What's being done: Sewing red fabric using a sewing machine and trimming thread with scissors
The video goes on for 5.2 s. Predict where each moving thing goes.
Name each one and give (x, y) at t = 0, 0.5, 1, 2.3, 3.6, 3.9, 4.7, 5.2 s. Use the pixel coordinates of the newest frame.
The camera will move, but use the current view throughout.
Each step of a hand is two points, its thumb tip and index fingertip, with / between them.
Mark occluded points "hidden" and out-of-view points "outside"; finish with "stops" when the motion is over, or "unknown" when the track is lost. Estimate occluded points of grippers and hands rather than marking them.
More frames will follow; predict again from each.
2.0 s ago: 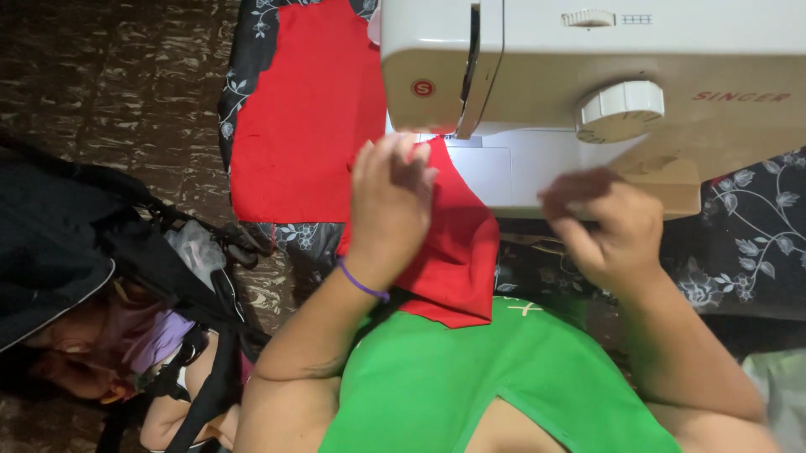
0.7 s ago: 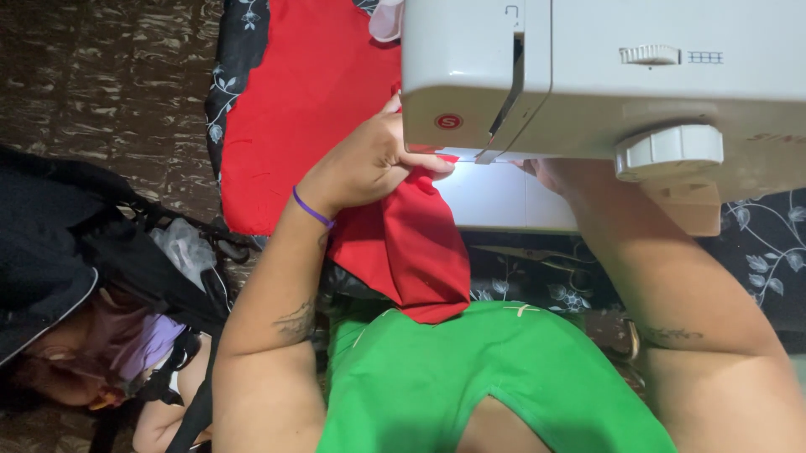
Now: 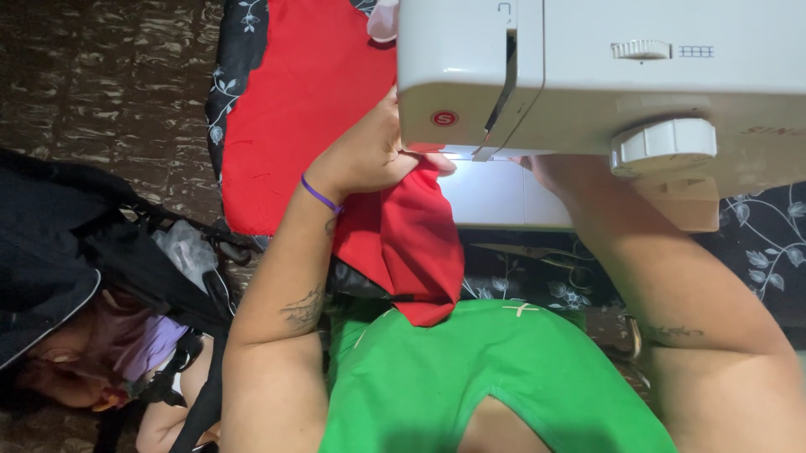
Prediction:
small red fabric piece: (411, 224) (405, 220) (405, 220) (393, 219) (391, 239) (386, 237) (381, 228) (377, 229)
left hand: (413, 154)/(467, 133) (411, 144)/(416, 139) (409, 142)/(405, 140) (411, 130)/(433, 112) (407, 160)/(428, 139) (395, 156)/(404, 160) (403, 143)/(429, 144) (405, 142)/(433, 138)
right hand: (541, 195)/(534, 178) (544, 199)/(540, 178) (522, 161)/(521, 136) (425, 225)/(411, 203) (411, 229)/(400, 218) (416, 229)/(395, 213) (413, 226)/(392, 206) (445, 233)/(429, 215)

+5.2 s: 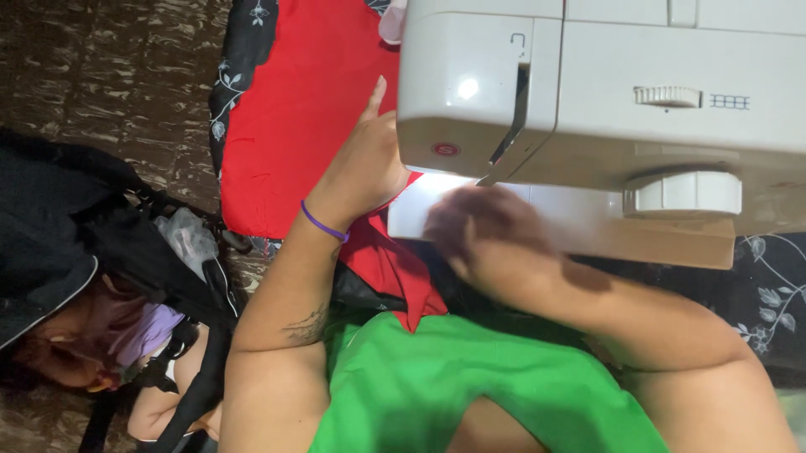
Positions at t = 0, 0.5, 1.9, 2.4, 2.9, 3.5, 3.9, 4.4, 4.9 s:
small red fabric piece: (373, 237) (383, 222) (416, 218) (413, 223) (419, 226) (439, 250) stops
left hand: (408, 148)/(437, 147) (369, 166)/(396, 166) (453, 236)/(452, 231) (410, 230)/(421, 214) (419, 233)/(434, 223) (438, 215)/(441, 205) (443, 219)/(449, 207) (448, 218)/(448, 212) (451, 219)/(453, 212)
right hand: (443, 246)/(428, 225) (507, 175)/(529, 150) (517, 198)/(527, 183) (511, 202)/(520, 189) (486, 200)/(498, 189) (480, 235)/(456, 214) (462, 232)/(435, 214) (465, 231)/(437, 212) (465, 230)/(444, 213)

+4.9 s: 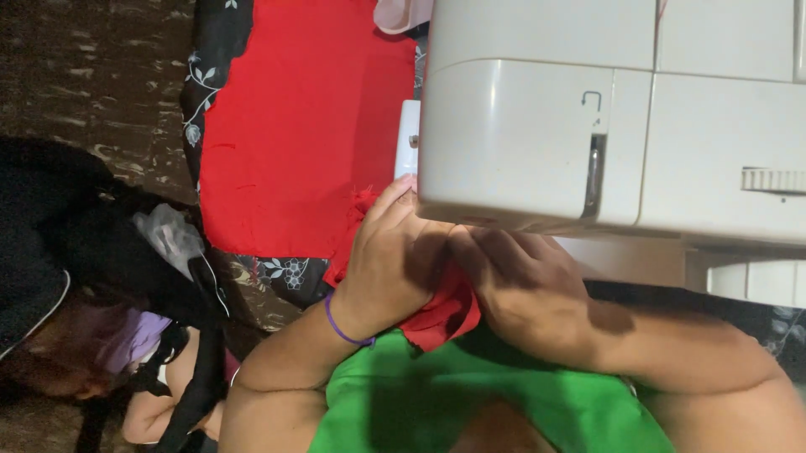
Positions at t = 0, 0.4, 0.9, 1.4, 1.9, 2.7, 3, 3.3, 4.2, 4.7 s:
small red fabric piece: (446, 284) (447, 286) (449, 284) (450, 281) (450, 279) (450, 276) (450, 272) (449, 269) (438, 262) (432, 257)
left hand: (459, 239)/(461, 231) (458, 236)/(460, 225) (453, 234)/(460, 225) (455, 231)/(461, 226) (456, 227)/(457, 229) (457, 224)/(435, 225) (456, 222)/(423, 221) (452, 224)/(425, 219) (445, 215)/(425, 171) (442, 209)/(426, 160)
right hand: (478, 260)/(453, 238) (479, 261)/(454, 236) (478, 259)/(457, 242) (487, 259)/(465, 241) (481, 256)/(470, 242) (493, 252)/(484, 244) (493, 252)/(483, 237) (491, 250)/(478, 227) (492, 255)/(471, 221) (497, 251)/(472, 224)

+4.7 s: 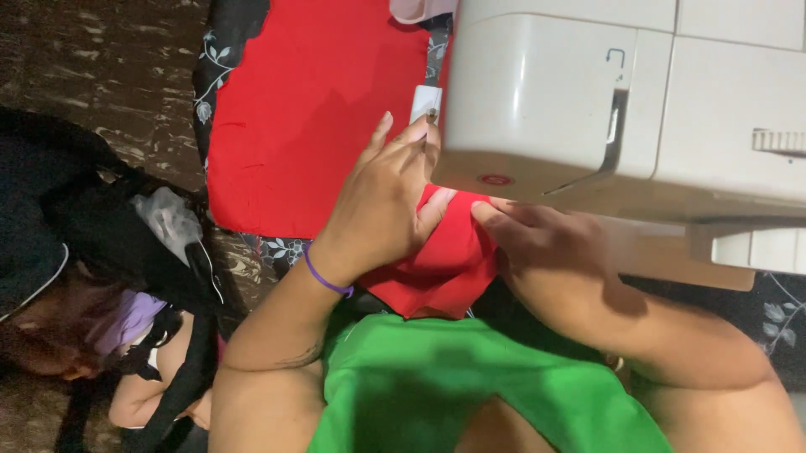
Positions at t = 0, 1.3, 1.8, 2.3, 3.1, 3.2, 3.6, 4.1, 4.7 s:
small red fabric piece: (438, 242) (424, 228) (422, 224) (445, 242) (436, 236) (436, 236) (432, 228) (427, 223) (423, 217)
left hand: (451, 193)/(437, 145) (430, 179)/(430, 133) (422, 158)/(427, 141) (448, 191)/(457, 153) (447, 188)/(432, 133) (447, 188)/(431, 141) (448, 180)/(430, 133) (425, 173)/(434, 108) (428, 135)/(434, 103)

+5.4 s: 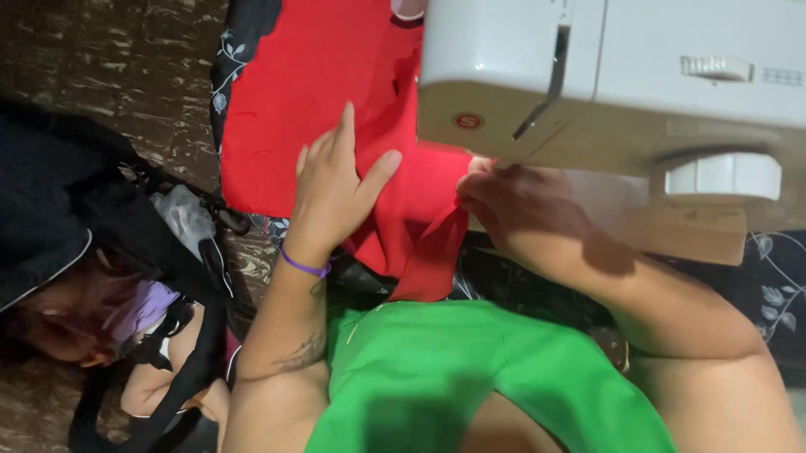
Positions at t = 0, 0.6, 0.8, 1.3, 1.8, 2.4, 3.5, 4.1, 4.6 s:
small red fabric piece: (411, 191) (405, 189) (402, 184) (436, 177) (407, 153) (403, 153) (399, 150) stops
left hand: (395, 153)/(349, 104) (348, 123)/(335, 91) (353, 106)/(343, 69) (457, 177)/(454, 154) (453, 205)/(460, 165) (454, 205)/(456, 164) (453, 196)/(451, 165) (452, 191)/(448, 165) (452, 186)/(443, 166)
right hand: (466, 202)/(475, 206) (486, 223)/(475, 226) (473, 231)/(463, 235) (467, 260)/(459, 249) (466, 253)/(458, 244) (464, 251)/(459, 243) (463, 251)/(461, 239) (457, 246)/(452, 238) (451, 245)/(455, 235)

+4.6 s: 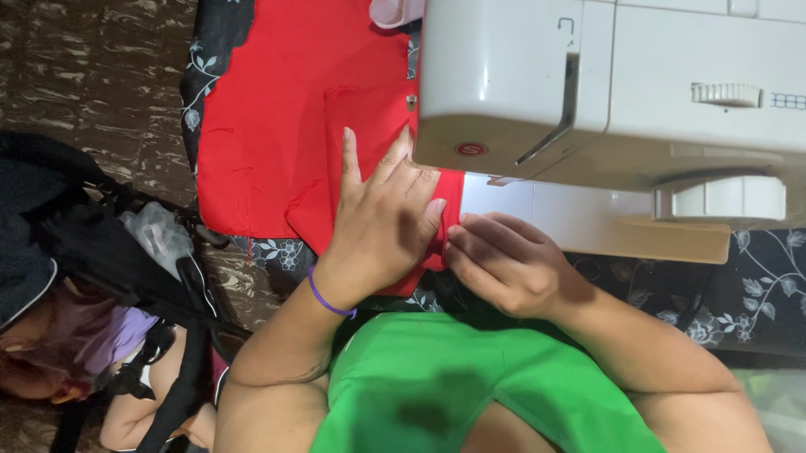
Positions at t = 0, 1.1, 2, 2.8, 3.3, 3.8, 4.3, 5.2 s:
small red fabric piece: (383, 164) (382, 165) (382, 164) (381, 160) (378, 155) (376, 152) (374, 151) (373, 147)
left hand: (443, 200)/(433, 180) (440, 169)/(453, 128) (434, 167)/(437, 111) (428, 171)/(410, 142) (432, 151)/(422, 110) (436, 175)/(423, 187) (448, 164)/(442, 122) (453, 168)/(418, 133)
right hand: (448, 265)/(450, 253) (469, 250)/(459, 241) (475, 247)/(455, 234) (466, 236)/(455, 226) (455, 237)/(452, 221) (452, 245)/(450, 213) (449, 247)/(450, 210) (445, 250)/(451, 198)

